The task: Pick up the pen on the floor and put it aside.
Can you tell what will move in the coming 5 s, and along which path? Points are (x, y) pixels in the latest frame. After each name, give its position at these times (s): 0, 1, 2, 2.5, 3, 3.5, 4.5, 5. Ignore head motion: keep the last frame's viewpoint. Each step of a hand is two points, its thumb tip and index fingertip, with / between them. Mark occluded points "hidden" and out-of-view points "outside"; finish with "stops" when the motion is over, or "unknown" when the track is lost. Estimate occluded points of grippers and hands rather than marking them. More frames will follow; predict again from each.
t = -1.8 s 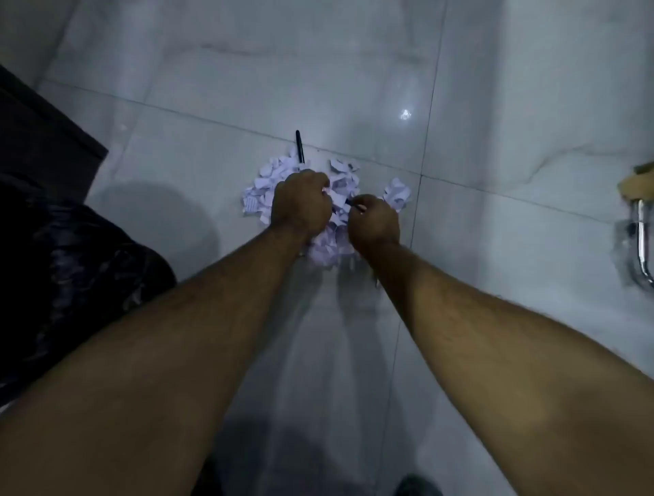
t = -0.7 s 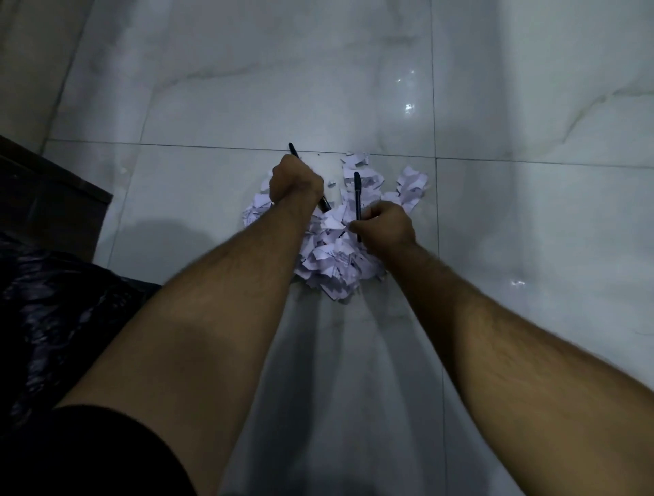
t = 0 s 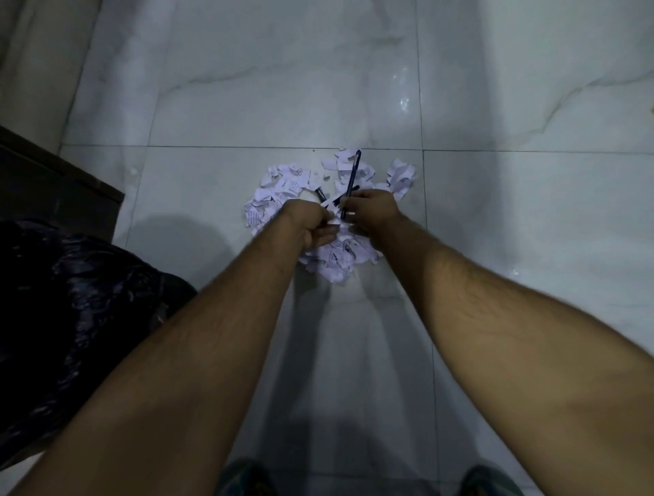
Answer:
black pen with silver trim: hidden (449, 262) (463, 258) stops
slim black capped pen: (352, 182) (459, 223) (475, 241) stops
thick glossy black pen: (321, 195) (321, 195) (321, 195) (321, 195) (315, 228) (303, 228) (312, 206) (347, 192)
white and green marker: hidden hidden hidden hidden hidden (284, 208) (280, 209) (321, 187)
left hand: (328, 218)/(335, 220) (403, 245)/(399, 234) (353, 224)/(344, 228) (296, 223)/(291, 215) (306, 225)/(284, 213) (292, 220)/(289, 213) (282, 194)/(289, 197) (327, 178)/(324, 179)
right hand: (341, 204)/(343, 202) (447, 241)/(456, 242) (383, 216)/(380, 219) (324, 230)/(330, 222) (313, 228)/(322, 222) (303, 222)/(316, 223) (309, 208)/(317, 221) (338, 199)/(347, 202)

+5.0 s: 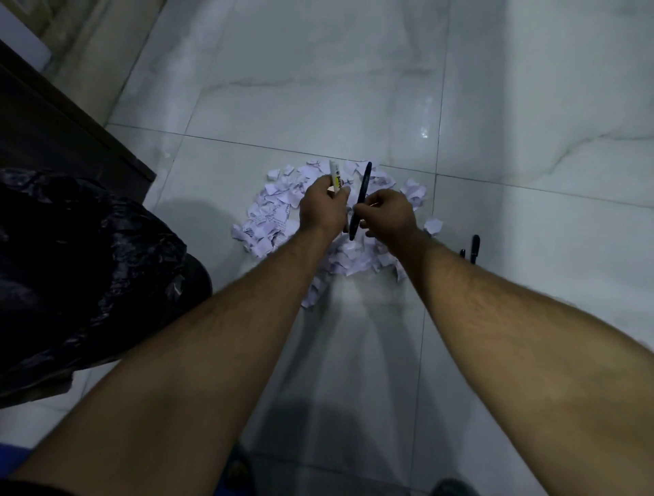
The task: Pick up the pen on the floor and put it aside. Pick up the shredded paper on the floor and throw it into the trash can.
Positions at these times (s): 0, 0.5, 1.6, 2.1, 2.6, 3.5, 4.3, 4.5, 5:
thick glossy black pen: (361, 200) (448, 199) (521, 284) (493, 256) stops
white and green marker: (338, 192) (429, 218) (490, 268) stops
shredded white paper: (322, 223) (322, 223) (322, 223) (322, 223) (314, 222) (314, 223) (328, 245) (319, 234) (192, 129)
left hand: (345, 186)/(341, 187) (435, 208)/(428, 213) (478, 247)/(471, 249) (370, 226)/(365, 226) (300, 260)/(294, 259) (315, 236)/(304, 226) (320, 251)/(325, 247) (306, 236)/(312, 231) (184, 143)/(192, 128)
right hand: (351, 206)/(360, 210) (447, 205)/(446, 206) (489, 236)/(500, 252) (395, 212)/(399, 218) (336, 231)/(357, 205) (327, 232)/(326, 219) (333, 243)/(328, 236) (322, 216)/(315, 214) (189, 108)/(166, 89)

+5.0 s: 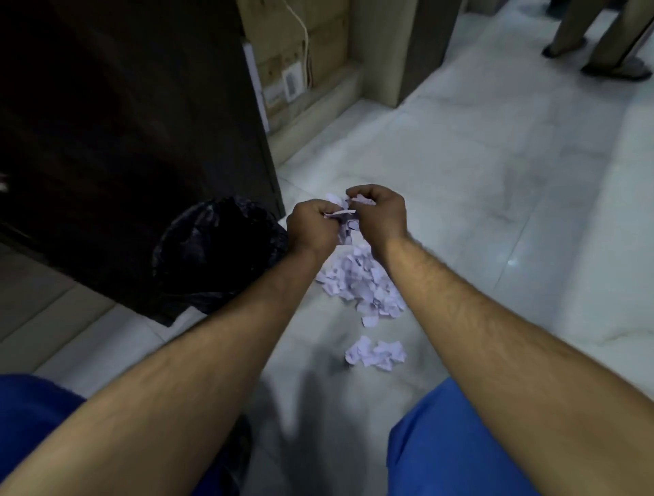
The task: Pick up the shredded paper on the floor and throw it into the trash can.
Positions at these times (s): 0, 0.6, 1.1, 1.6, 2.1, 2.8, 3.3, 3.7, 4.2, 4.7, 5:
shredded white paper: (344, 217) (234, 245) (341, 300) (341, 300) (378, 301) (374, 287) (374, 287) (354, 225) (218, 222) (385, 278) (385, 278)
left hand: (336, 221)/(347, 218) (220, 233)/(217, 223) (282, 215)/(285, 207) (382, 334)/(362, 311) (372, 323)/(369, 322) (365, 305)/(362, 275) (366, 280)/(362, 284) (345, 227)/(339, 234) (224, 226)/(223, 233) (241, 237)/(238, 228) (289, 224)/(292, 214)
right hand: (348, 207)/(344, 198) (240, 225)/(242, 226) (293, 197)/(287, 200) (378, 340)/(390, 317) (379, 319)/(379, 319) (360, 304)/(372, 281) (376, 283)/(376, 282) (357, 226)/(369, 235) (230, 219)/(238, 226) (260, 224)/(251, 211) (313, 222)/(307, 214)

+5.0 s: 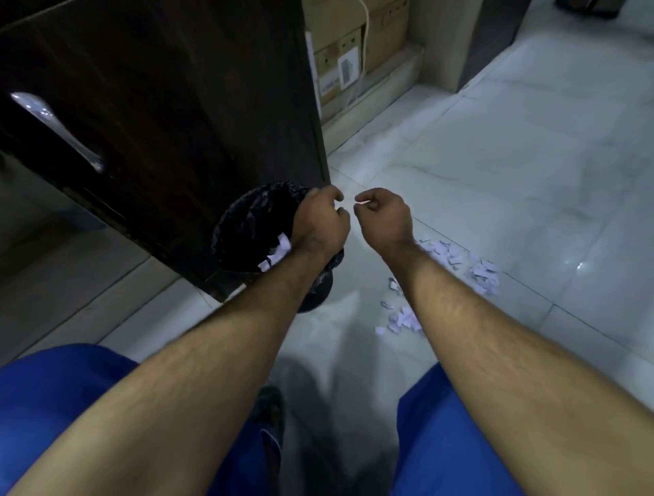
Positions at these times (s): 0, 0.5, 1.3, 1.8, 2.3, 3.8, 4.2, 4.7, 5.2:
shredded white paper: (445, 268) (445, 268) (453, 282) (444, 272) (435, 294) (431, 305) (431, 305) (431, 305) (435, 298)
left hand: (337, 208)/(340, 198) (409, 342)/(387, 314) (441, 305)/(424, 284) (428, 295)/(430, 263) (418, 298)/(417, 295) (269, 208)/(270, 213) (378, 221)/(385, 209) (396, 335)/(388, 320) (410, 338)/(404, 313)
right hand: (361, 207)/(355, 199) (430, 344)/(448, 310) (441, 310)/(475, 297) (430, 289)/(450, 267) (438, 307)/(436, 294) (289, 202)/(286, 196) (400, 207)/(394, 204) (423, 350)/(452, 336) (414, 340)/(439, 321)

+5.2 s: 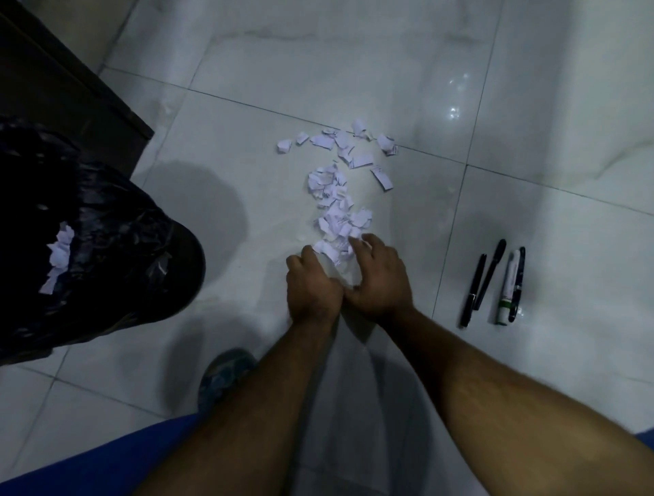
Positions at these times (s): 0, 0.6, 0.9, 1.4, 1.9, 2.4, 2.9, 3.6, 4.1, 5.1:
shredded white paper: (339, 225) (337, 185) (337, 171) (342, 186) (342, 221) (343, 238) (312, 205) outside outside (338, 262)
left hand: (330, 279)/(312, 251) (313, 187)/(300, 154) (326, 169)/(315, 140) (350, 157)/(350, 149) (337, 246)/(326, 194) (334, 233)/(332, 233) (309, 215)/(306, 204) outside (39, 135)/(59, 107) (339, 288)/(332, 273)
right hand: (336, 280)/(357, 241) (340, 201)/(369, 168) (344, 170)/(373, 136) (344, 156)/(344, 141) (336, 252)/(355, 201) (340, 240)/(340, 240) (314, 209)/(307, 214) outside (96, 139)/(90, 134) (342, 284)/(341, 272)

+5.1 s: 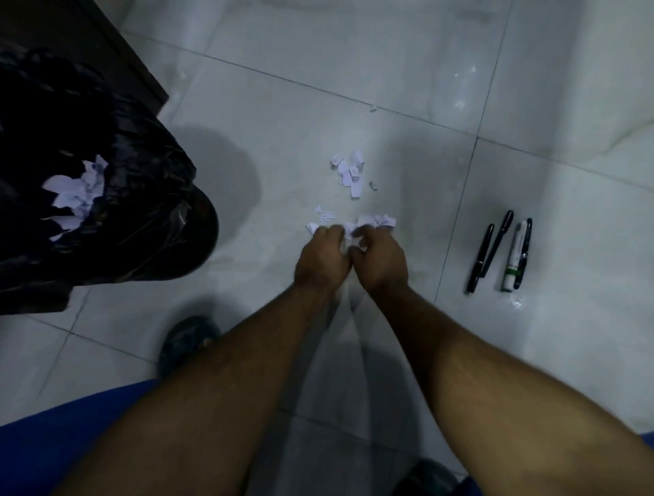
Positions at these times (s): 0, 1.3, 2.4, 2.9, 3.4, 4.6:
shredded white paper: (349, 227) (354, 201) (321, 143) outside (335, 182) (352, 186)
left hand: (351, 250)/(344, 237) (342, 219)/(333, 183) (326, 140)/(327, 151) outside (59, 118)/(79, 104) (349, 195)/(339, 175)
right hand: (353, 247)/(353, 236) (355, 219)/(375, 188) (317, 141)/(313, 151) outside (106, 82)/(85, 58) (347, 199)/(363, 188)

